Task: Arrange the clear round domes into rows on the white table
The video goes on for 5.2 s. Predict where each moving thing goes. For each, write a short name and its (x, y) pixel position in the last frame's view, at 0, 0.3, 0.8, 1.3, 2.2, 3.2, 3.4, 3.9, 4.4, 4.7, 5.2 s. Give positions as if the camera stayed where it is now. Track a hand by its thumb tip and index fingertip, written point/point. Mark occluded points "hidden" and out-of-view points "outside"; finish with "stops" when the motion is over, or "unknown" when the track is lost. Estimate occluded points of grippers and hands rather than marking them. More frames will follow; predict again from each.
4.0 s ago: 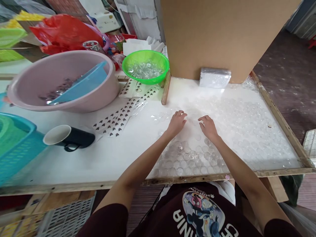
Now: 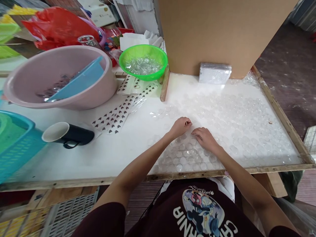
left hand: (190, 123)/(190, 126) (187, 122)/(184, 125) (177, 141)/(179, 138) (169, 132)/(172, 130) (167, 136)/(169, 132) (178, 141)/(179, 139) (175, 139)/(178, 140) (174, 138)/(179, 135) (174, 136)/(178, 135) (182, 144)/(183, 141) (173, 136)/(178, 135)
right hand: (196, 136)/(191, 136) (191, 136)/(187, 135) (186, 137)/(186, 138) (192, 130)/(193, 134) (189, 134)/(187, 136) (183, 135)/(181, 133) (182, 141)/(180, 139) (196, 131)/(192, 129) (194, 129)/(192, 124) (195, 128)/(193, 123) (186, 140)/(183, 139)

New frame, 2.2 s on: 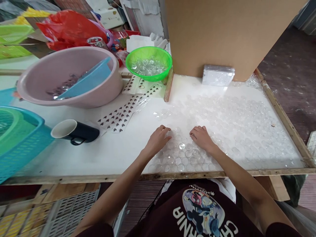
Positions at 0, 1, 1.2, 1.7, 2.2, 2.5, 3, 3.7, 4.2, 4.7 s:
left hand: (170, 136)/(172, 132) (180, 141)/(182, 139) (178, 139)/(180, 140) (177, 138)/(181, 135) (176, 136)/(181, 135) (185, 144)/(186, 141) (176, 136)/(181, 135) (181, 143)/(182, 145) (175, 142)/(178, 142) (177, 140)/(181, 139)
right hand: (191, 135)/(190, 136) (185, 135)/(183, 133) (184, 141)/(183, 139) (198, 131)/(195, 130) (196, 129)/(195, 124) (197, 129)/(196, 124) (188, 140)/(185, 139) (186, 135)/(181, 134) (183, 136)/(180, 137) (185, 139)/(182, 134)

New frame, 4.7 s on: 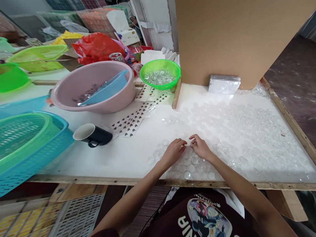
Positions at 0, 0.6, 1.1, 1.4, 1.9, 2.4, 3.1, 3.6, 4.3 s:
left hand: (184, 147)/(187, 146) (179, 134)/(180, 130) (188, 130)/(181, 117) (192, 124)/(186, 113) (198, 123)/(195, 112) (204, 131)/(205, 119) unknown
right hand: (192, 145)/(189, 140) (190, 146)/(189, 145) (193, 140)/(189, 139) (193, 141)/(190, 141) (194, 138)/(192, 139) (208, 130)/(203, 129) stops

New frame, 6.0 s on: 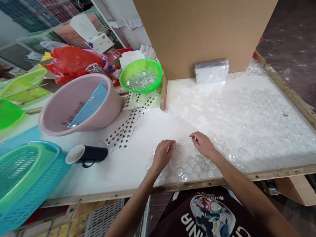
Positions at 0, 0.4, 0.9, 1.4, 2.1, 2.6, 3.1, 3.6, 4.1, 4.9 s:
left hand: (173, 144)/(176, 142) (181, 145)/(182, 140) (184, 142)/(186, 139) (176, 138)/(179, 134) (184, 139)/(189, 135) (179, 134)/(183, 129) (186, 134)/(191, 130) (199, 127)/(196, 116) (197, 120)/(191, 109) (169, 139)/(159, 125)
right hand: (194, 139)/(189, 138) (198, 136)/(192, 134) (188, 142)/(186, 142) (195, 136)/(194, 137) (194, 138)/(191, 137) (194, 137)/(192, 136) (197, 136)/(194, 133) (202, 130)/(199, 129) (204, 129)/(201, 127) (197, 141)/(196, 133)

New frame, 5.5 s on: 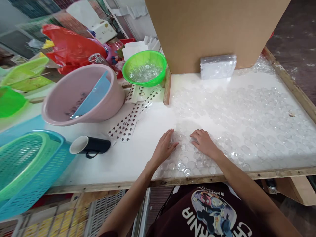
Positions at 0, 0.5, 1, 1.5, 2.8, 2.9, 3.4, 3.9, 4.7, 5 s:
left hand: (177, 142)/(174, 130) (180, 132)/(183, 123) (177, 128)/(180, 122) (175, 127)/(174, 119) (173, 129)/(177, 124) (170, 129)/(173, 123) (170, 128)/(171, 128) (172, 136)/(173, 136) (168, 132)/(166, 130) (174, 134)/(174, 133)
right hand: (193, 142)/(189, 137) (195, 135)/(193, 136) (188, 124)/(184, 121) (184, 132)/(183, 130) (181, 129)/(178, 128) (181, 127)/(179, 128) (183, 125)/(181, 121) (181, 138)/(179, 134) (181, 138)/(181, 135) (181, 134)/(182, 132)

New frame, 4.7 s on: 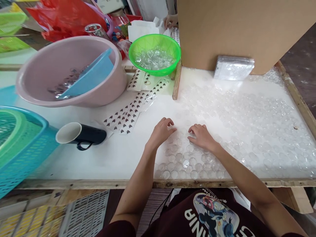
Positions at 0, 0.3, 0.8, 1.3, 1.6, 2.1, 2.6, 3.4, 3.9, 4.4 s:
left hand: (175, 129)/(174, 127) (182, 132)/(182, 131) (181, 135)/(181, 132) (176, 129)/(178, 127) (174, 128)/(176, 127) (174, 125)/(177, 124) (184, 131)/(183, 131) stops
right hand: (189, 137)/(189, 134) (189, 133)/(189, 131) (192, 131)/(190, 128) (187, 140)/(186, 135) (187, 136)/(185, 132) (189, 130)/(184, 128) (204, 131)/(202, 130) (204, 132)/(202, 130) (204, 133)/(203, 131) (198, 137)/(194, 136)

